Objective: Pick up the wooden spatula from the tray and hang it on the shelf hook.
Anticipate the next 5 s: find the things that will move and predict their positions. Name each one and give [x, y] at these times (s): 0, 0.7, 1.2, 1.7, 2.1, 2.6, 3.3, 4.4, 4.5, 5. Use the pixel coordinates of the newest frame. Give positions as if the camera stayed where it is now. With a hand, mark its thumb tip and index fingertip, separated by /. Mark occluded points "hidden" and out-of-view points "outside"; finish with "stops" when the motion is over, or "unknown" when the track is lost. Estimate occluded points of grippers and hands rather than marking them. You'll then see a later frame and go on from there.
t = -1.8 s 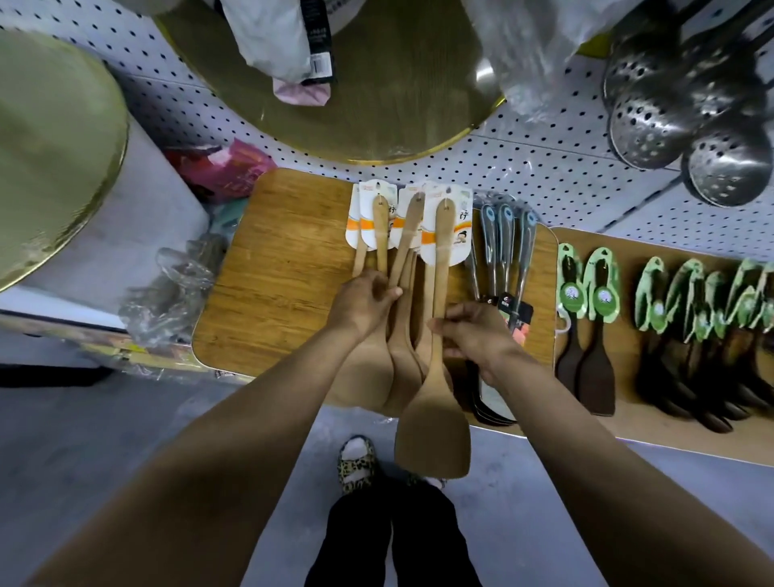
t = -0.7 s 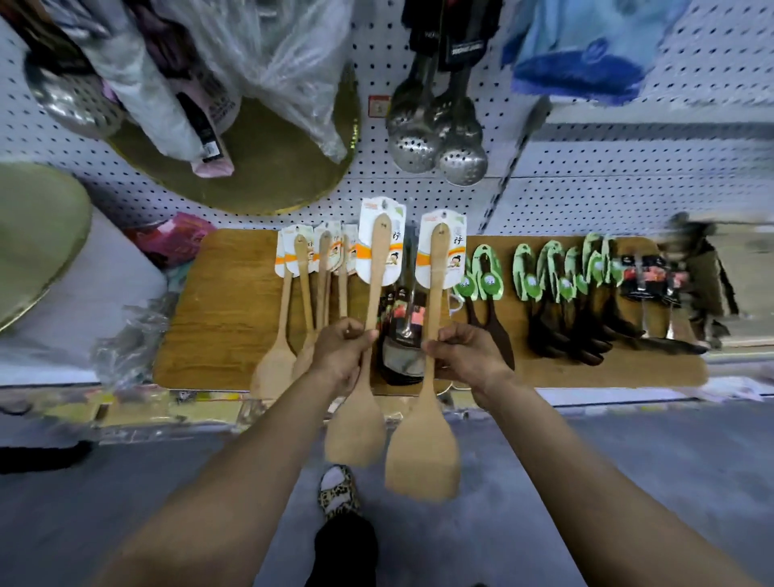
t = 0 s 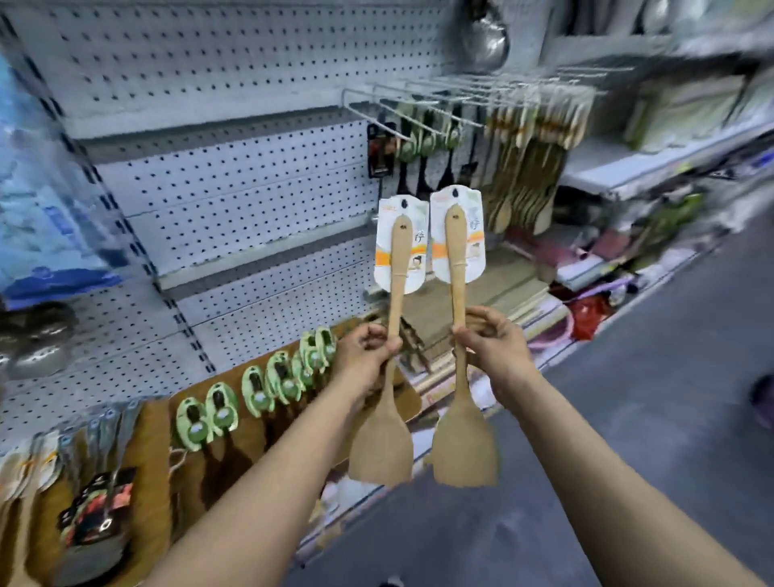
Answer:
wooden spatula with white-orange card: [460, 336] [605, 191] [617, 174] [586, 176] [570, 169] [553, 166] [584, 134] hidden hidden hidden
wooden spatula with white-orange card: [393, 339] [552, 196] [585, 193] [588, 185] [577, 181] [576, 182] [588, 172] [569, 154] [565, 153] [552, 153]
left hand: [400, 342]/[393, 338] [556, 203]/[552, 202] [578, 206]/[572, 206] [575, 201]/[572, 201] [567, 199]/[563, 200] [564, 200]/[563, 199] [575, 192]/[575, 189] [549, 180]/[551, 178] [545, 179]/[548, 176] [538, 178]/[538, 176]
right hand: [454, 330]/[459, 317] [605, 174]/[608, 172] [613, 149]/[607, 164] [583, 151]/[578, 169] [569, 156]/[567, 166] [552, 149]/[549, 161] [586, 115]/[576, 128] [556, 107]/[558, 116] [556, 105]/[556, 114] [549, 112]/[548, 116]

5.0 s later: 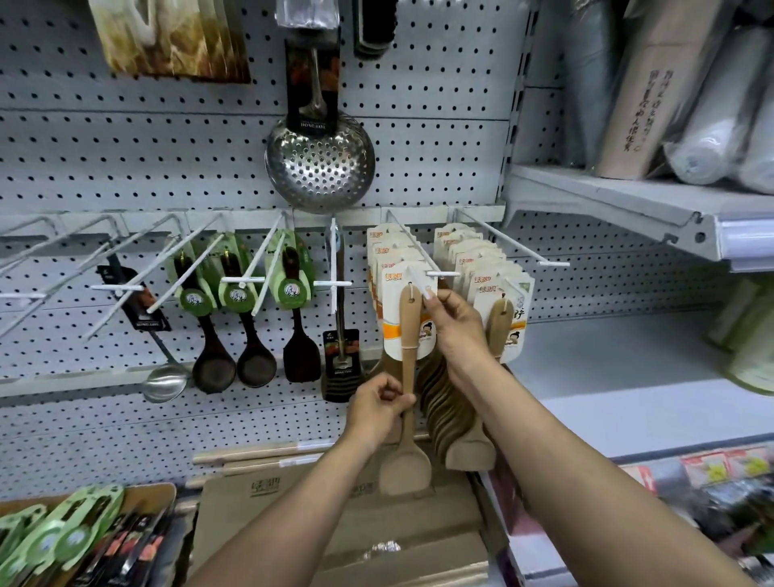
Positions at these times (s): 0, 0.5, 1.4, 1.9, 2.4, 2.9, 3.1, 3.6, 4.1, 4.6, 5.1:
left hand: [413, 399]/[404, 398] [391, 416]/[372, 392] unknown
right hand: [425, 294]/[420, 302] [413, 365]/[421, 364] outside unknown

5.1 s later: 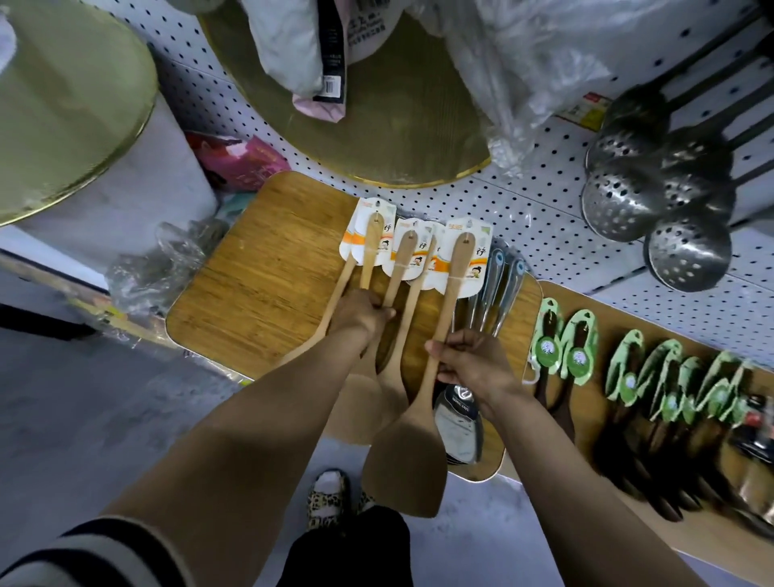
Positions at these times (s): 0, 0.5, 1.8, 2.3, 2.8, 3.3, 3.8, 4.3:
wooden spatula with white-orange card: [433, 363] [444, 400] hidden hidden outside outside outside outside
wooden spatula with white-orange card: [379, 329] [382, 351] outside outside outside outside outside outside
left hand: [393, 306]/[380, 303] [395, 340]/[384, 343] outside outside outside outside outside outside
right hand: [428, 347]/[436, 347] [437, 382]/[457, 383] unknown

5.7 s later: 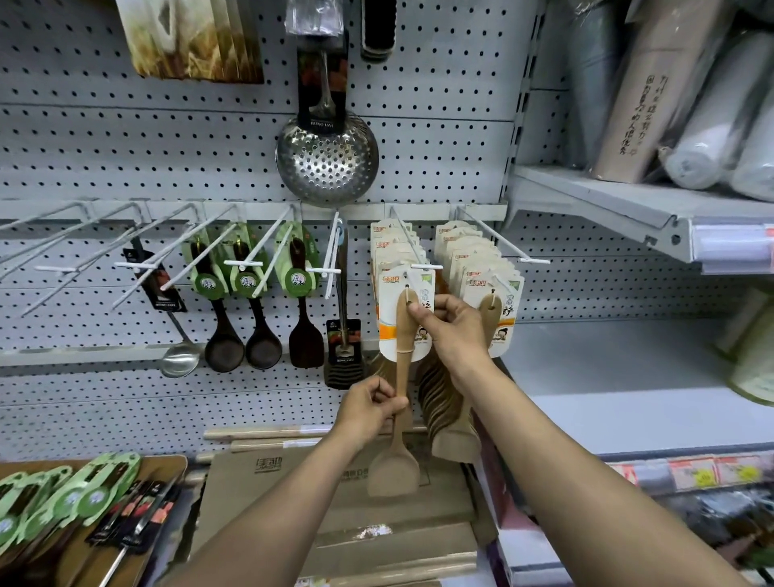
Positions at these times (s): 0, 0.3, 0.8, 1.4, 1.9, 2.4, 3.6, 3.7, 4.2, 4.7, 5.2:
left hand: [404, 400]/[395, 399] [405, 398]/[396, 397] [359, 431]/[339, 392] outside unknown
right hand: [411, 306]/[418, 306] [412, 308]/[419, 311] [396, 396]/[407, 376] outside unknown

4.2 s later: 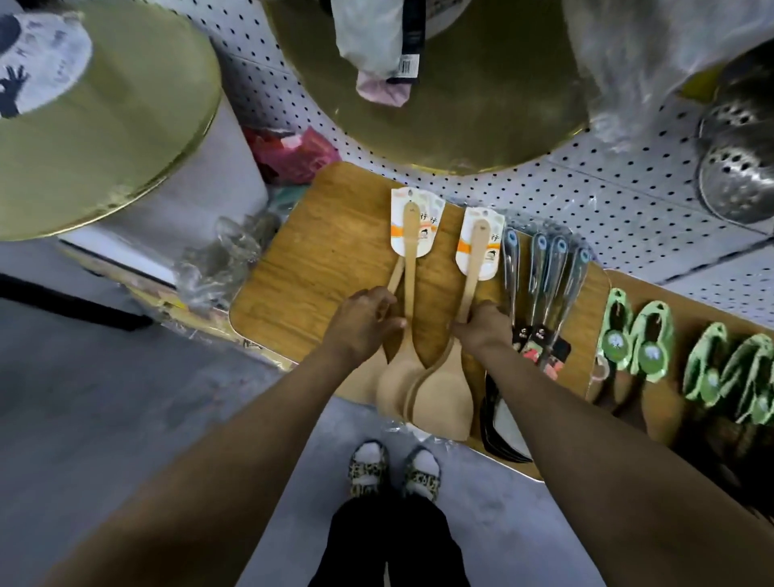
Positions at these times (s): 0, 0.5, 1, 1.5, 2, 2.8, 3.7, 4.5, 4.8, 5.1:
pale wooden spatula with white-orange card: [461, 323] [467, 345] [482, 372] [660, 530] outside hidden hidden hidden hidden hidden
yellowish wooden spatula with white-orange card: [409, 305] [409, 302] [399, 300] [474, 393] outside hidden hidden hidden hidden hidden
left hand: [403, 323]/[391, 309] [424, 294]/[401, 285] [413, 303]/[398, 297] [497, 399]/[485, 398] outside unknown
right hand: [449, 323]/[466, 319] [456, 334]/[468, 334] [470, 363]/[493, 363] [631, 505]/[678, 516] outside unknown

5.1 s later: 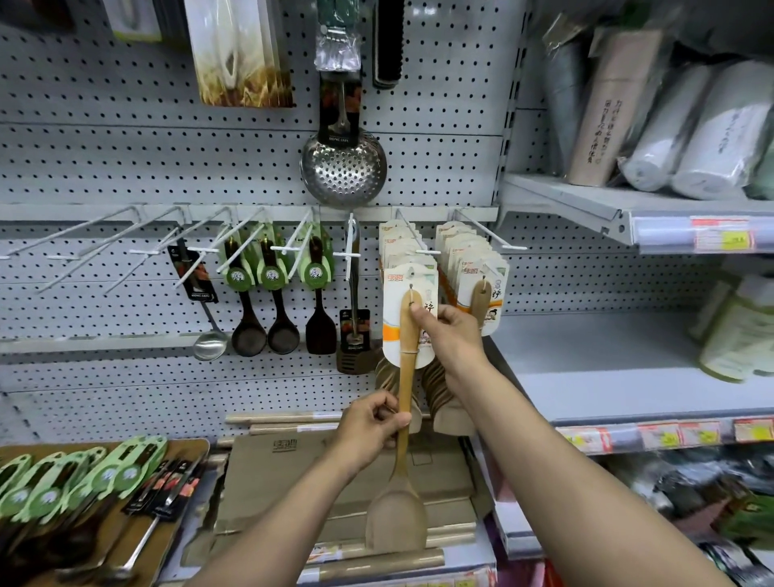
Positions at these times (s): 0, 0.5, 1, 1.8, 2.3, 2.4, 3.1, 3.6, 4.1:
yellowish wooden spatula with white-orange card: [405, 405] [409, 395] [410, 379] [404, 345] [406, 340] [406, 340] [406, 338] [399, 354] [399, 354]
left hand: [409, 415]/[402, 418] [414, 409]/[407, 409] [413, 395]/[408, 396] [407, 364]/[400, 366] [412, 360]/[406, 361] [412, 362]/[406, 363] [405, 371]/[395, 357] [285, 386]/[268, 338] outside
right hand: [414, 303]/[414, 309] [418, 304]/[420, 311] [416, 299]/[415, 299] [407, 279]/[407, 278] [411, 281]/[409, 278] [411, 282]/[409, 280] [409, 314]/[414, 317] [338, 355]/[345, 318] outside

